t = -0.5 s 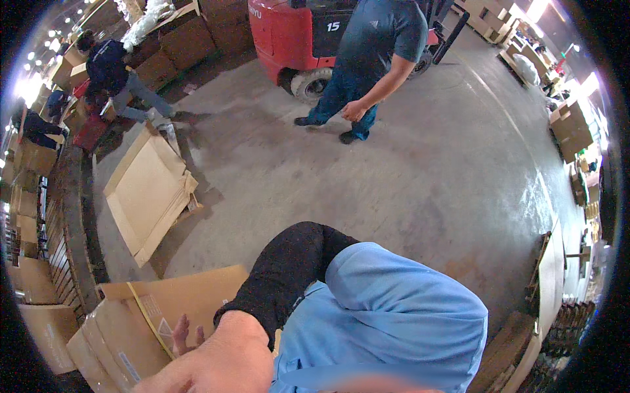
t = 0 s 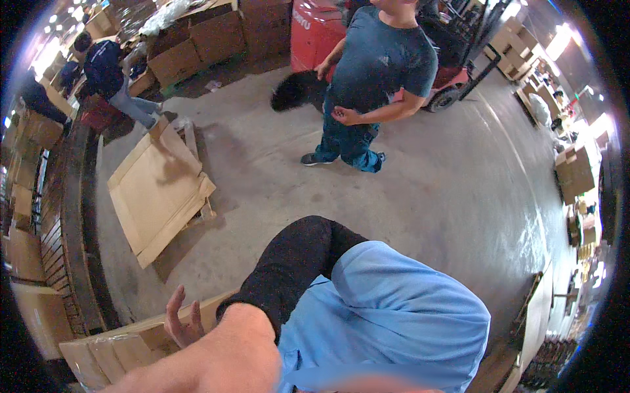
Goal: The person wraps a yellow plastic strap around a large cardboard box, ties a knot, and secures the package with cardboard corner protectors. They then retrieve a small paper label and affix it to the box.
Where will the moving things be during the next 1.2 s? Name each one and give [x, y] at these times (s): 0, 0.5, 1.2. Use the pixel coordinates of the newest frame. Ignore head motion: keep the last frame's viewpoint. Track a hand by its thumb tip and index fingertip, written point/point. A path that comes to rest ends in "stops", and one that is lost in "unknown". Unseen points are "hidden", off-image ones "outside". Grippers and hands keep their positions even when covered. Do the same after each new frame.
left hand: [190, 299]/[177, 289] [168, 300]/[153, 292] [64, 262]/[58, 262]

